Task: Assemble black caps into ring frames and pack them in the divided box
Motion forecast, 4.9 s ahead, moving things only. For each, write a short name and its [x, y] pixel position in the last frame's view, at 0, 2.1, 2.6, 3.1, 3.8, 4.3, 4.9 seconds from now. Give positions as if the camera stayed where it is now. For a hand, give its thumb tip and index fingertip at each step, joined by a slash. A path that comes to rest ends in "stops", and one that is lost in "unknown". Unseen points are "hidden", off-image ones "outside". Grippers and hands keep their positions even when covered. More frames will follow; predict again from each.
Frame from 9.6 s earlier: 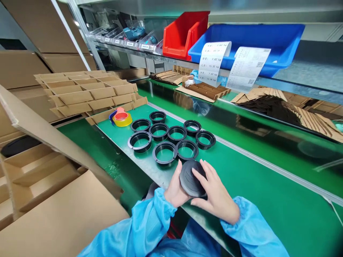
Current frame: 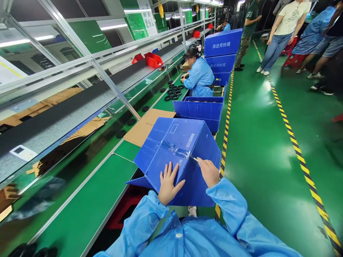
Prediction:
blue corrugated plastic box: [176, 158] hidden hidden [200, 157] [176, 148] hidden hidden
slim silver utility knife: [197, 160] [215, 179] [215, 184] [238, 199] [208, 148] [204, 149] [183, 147]
right hand: [201, 163]/[197, 158] [221, 176]/[221, 177] [220, 178]/[220, 179] [243, 189]/[240, 194] [206, 142]/[202, 148] [198, 143]/[198, 149] [197, 141]/[199, 144]

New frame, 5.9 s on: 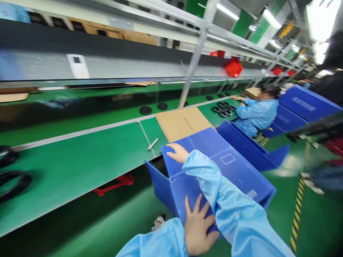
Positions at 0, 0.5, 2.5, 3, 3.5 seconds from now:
blue corrugated plastic box: [212, 178] [222, 193] [254, 240] [251, 246] [248, 253]
left hand: [218, 237]/[220, 213] [236, 255]/[231, 215] [247, 240]/[255, 240] unknown
right hand: [167, 154]/[165, 147] [279, 249]/[269, 232] unknown

